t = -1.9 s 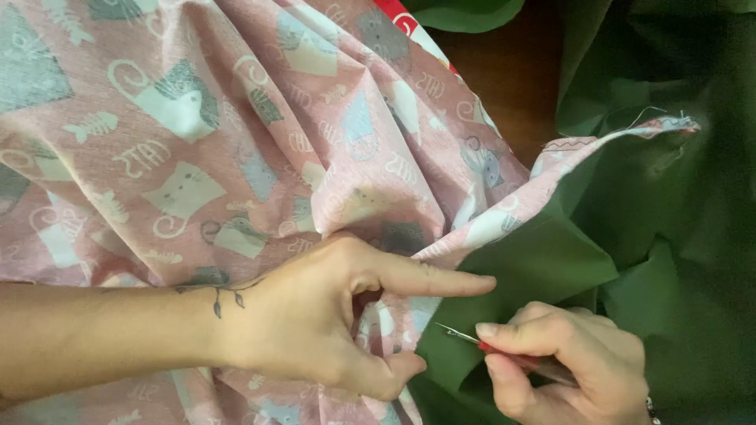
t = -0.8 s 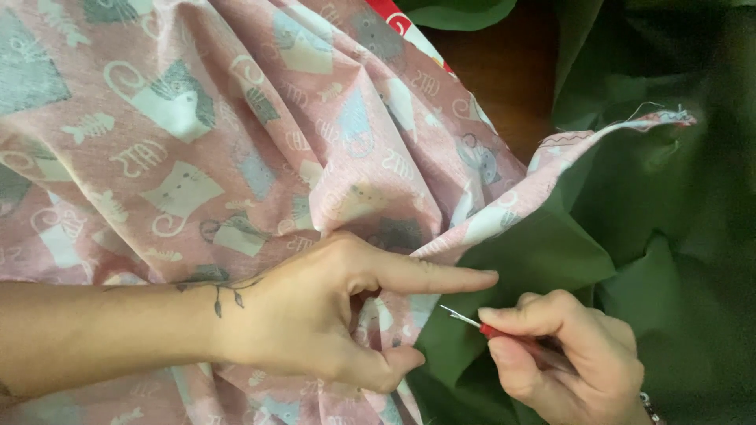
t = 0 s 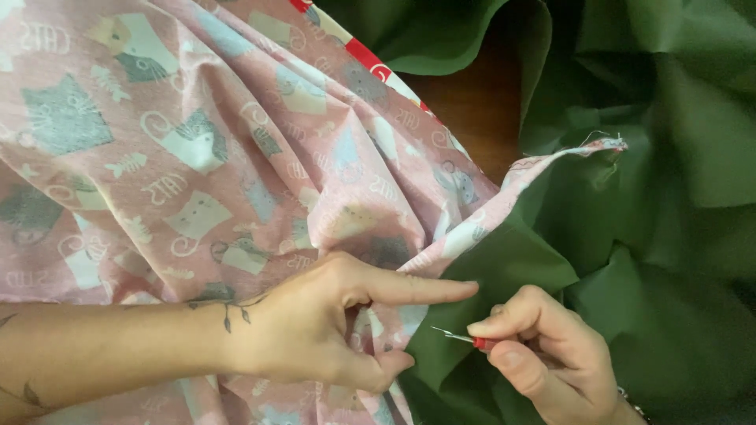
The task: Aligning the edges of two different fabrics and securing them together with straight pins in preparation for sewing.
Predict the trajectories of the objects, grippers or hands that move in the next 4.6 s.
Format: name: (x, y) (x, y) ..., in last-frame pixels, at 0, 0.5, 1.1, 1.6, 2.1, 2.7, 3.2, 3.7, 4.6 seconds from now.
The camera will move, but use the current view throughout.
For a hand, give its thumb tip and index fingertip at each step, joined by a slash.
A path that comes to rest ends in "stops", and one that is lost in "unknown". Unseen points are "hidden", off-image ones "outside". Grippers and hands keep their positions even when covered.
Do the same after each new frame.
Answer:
red-handled seam ripper: (482, 344) (496, 336) (484, 332) (484, 323) (476, 332) (510, 331) (501, 325) (503, 333) (483, 323)
left hand: (400, 357)/(477, 296) (400, 356)/(477, 285) (402, 355)/(478, 282) (403, 359)/(485, 279) (424, 350)/(470, 290) (415, 365)/(474, 283) (421, 367)/(474, 274) (419, 368)/(476, 271) (418, 369)/(478, 268)
right hand: (502, 344)/(477, 339) (497, 332)/(489, 328) (489, 336)/(481, 317) (512, 319)/(484, 325) (459, 341)/(466, 321) (528, 327)/(492, 335) (485, 322)/(484, 305) (476, 320)/(478, 312) (491, 328)/(482, 326)

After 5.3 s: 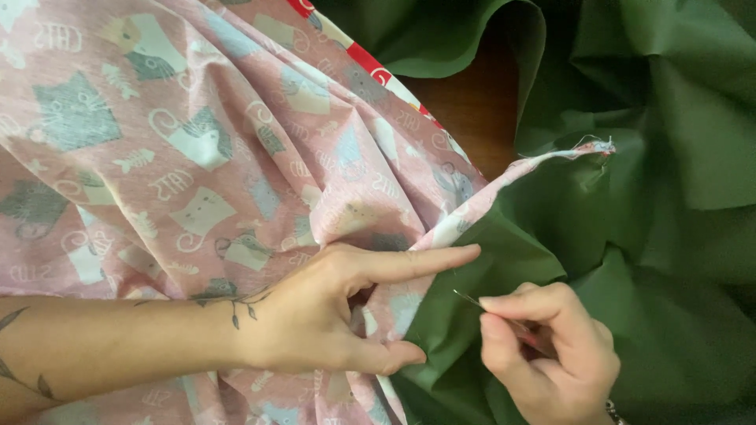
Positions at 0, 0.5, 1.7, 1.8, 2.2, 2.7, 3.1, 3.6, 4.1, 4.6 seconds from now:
red-handled seam ripper: (513, 325) (500, 318) (488, 351) (485, 352) (470, 342) (491, 338) (479, 342) (480, 327) (478, 329) (489, 318)
left hand: (415, 359)/(473, 253) (416, 360)/(474, 254) (420, 350)/(465, 270) (417, 358)/(467, 266) (410, 356)/(466, 254) (415, 359)/(468, 254) (418, 341)/(462, 271) stops
right hand: (487, 314)/(491, 305) (474, 312)/(477, 299) (469, 345)/(473, 337) (465, 340)/(466, 338) (456, 329)/(449, 328) (486, 344)/(492, 324) (467, 347)/(460, 332) (464, 317)/(465, 316) (460, 311)/(460, 320) (466, 318)/(460, 304)

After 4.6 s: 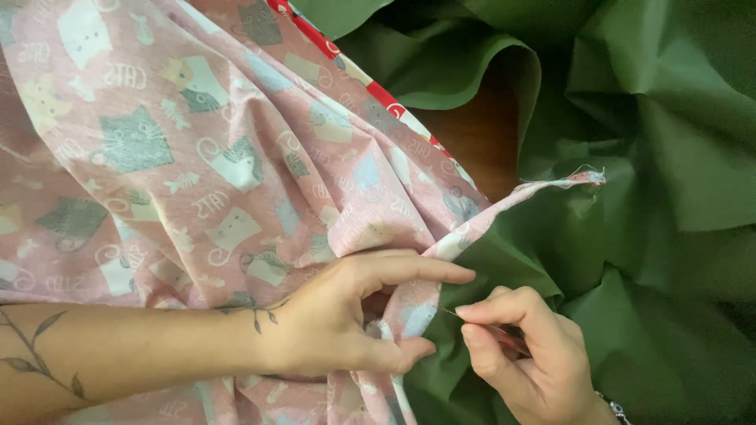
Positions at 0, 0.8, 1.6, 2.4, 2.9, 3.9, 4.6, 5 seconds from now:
red-handled seam ripper: (494, 331) (512, 326) (494, 339) (514, 337) (500, 337) (513, 328) (507, 318) (508, 324)
left hand: (427, 356)/(471, 281) (425, 357)/(470, 278) (431, 338)/(465, 282) (433, 346)/(470, 281) stops
right hand: (471, 331)/(466, 317) (523, 330)/(514, 327) (478, 327)/(475, 333) (503, 333)/(502, 323) (481, 324)/(481, 328) (498, 320)/(501, 313) (493, 322)/(498, 302) (512, 329)/(515, 315)

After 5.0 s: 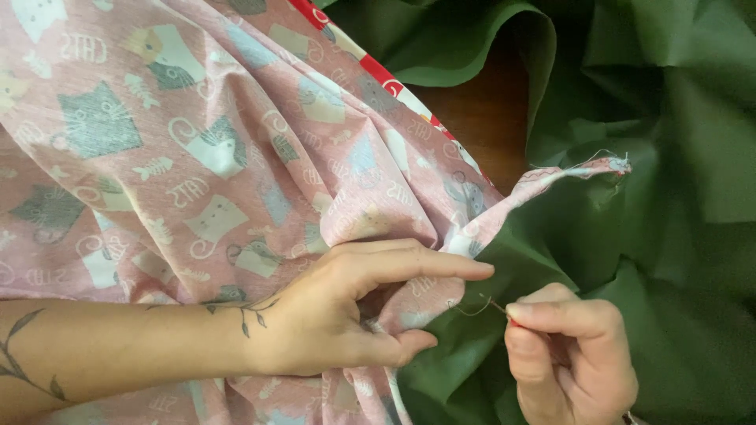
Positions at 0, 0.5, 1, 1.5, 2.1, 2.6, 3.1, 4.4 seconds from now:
red-handled seam ripper: (513, 321) (490, 361) (513, 313) (539, 326) (513, 323) (569, 329) (518, 319) (542, 315)
left hand: (431, 345)/(483, 273) (424, 346)/(478, 276) (437, 343)/(479, 283) (437, 331)/(473, 274) (434, 335)/(475, 264) (423, 333)/(473, 262) (426, 338)/(480, 259) (448, 342)/(485, 252)
right hand: (517, 326)/(520, 311) (480, 356)/(479, 354) (520, 323)/(518, 313) (547, 330)/(541, 314) (492, 306)/(493, 305) (572, 335)/(589, 323) (495, 299)/(496, 298) (538, 315)/(537, 303)

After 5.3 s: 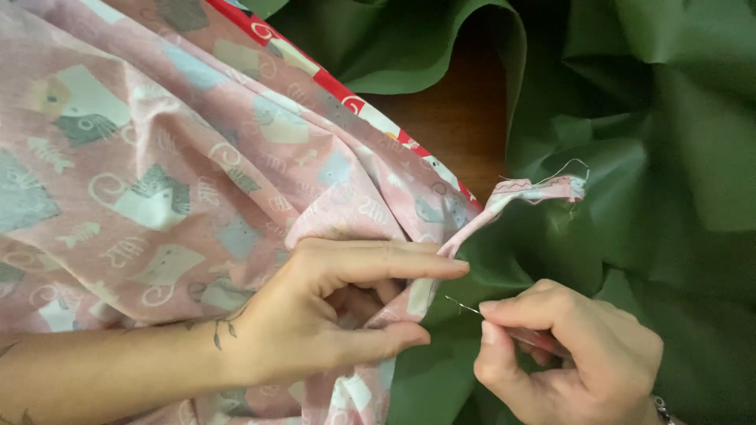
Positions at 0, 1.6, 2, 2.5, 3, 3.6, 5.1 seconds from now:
red-handled seam ripper: (515, 332) (529, 329) (513, 324) (517, 330) (505, 324) (498, 314) (515, 300)
pink cat-print fabric: (236, 236) (228, 241) (228, 240) (228, 242) (227, 242) (229, 242) (210, 287)
left hand: (430, 335)/(460, 276) (418, 328)/(456, 246) (416, 329)/(462, 255) (416, 331)/(458, 253) (416, 327)/(461, 255) (425, 332)/(458, 255) (455, 334)/(445, 306)
right hand: (489, 307)/(489, 317) (516, 319)/(526, 309) (489, 299)/(490, 304) (491, 301)/(498, 305) (489, 292)/(492, 300) (495, 295)/(497, 299) (513, 310)/(514, 282)

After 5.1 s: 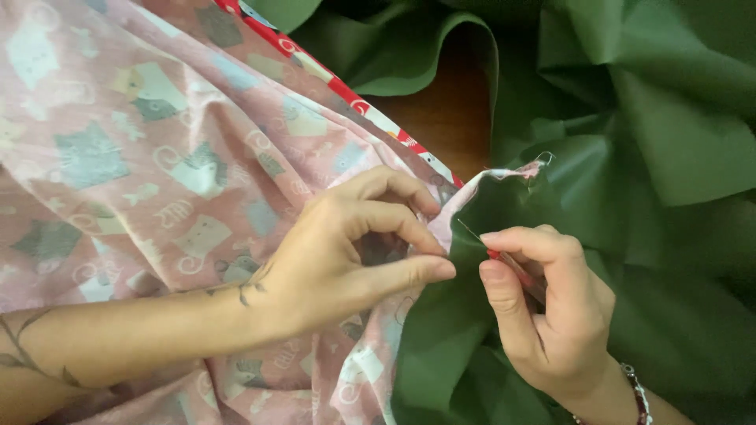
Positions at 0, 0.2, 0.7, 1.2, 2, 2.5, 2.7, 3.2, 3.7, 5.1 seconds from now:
red-handled seam ripper: (497, 256) (498, 258) (500, 252) (498, 250) (496, 251) (499, 250) (499, 256) (504, 275) (494, 291) (474, 299)
pink cat-print fabric: (253, 223) (246, 225) (243, 232) (238, 295) (238, 295) (238, 295) (238, 295) (250, 222) (256, 212) (256, 211)
left hand: (447, 275)/(439, 255) (443, 281)/(432, 275) (433, 280)/(426, 299) (313, 193)/(312, 215) (229, 250)/(252, 273) (307, 254)/(295, 262) (449, 351)/(469, 226) (425, 287)/(432, 256) (419, 273)/(466, 213) (415, 265)/(456, 201)
right hand: (496, 264)/(496, 242) (495, 264)/(494, 243) (495, 260)/(493, 238) (494, 257)/(494, 237) (494, 257)/(495, 239) (493, 257)/(495, 240) (498, 264)/(497, 247) (512, 284)/(504, 260) (480, 283)/(481, 279) (456, 283)/(461, 296)

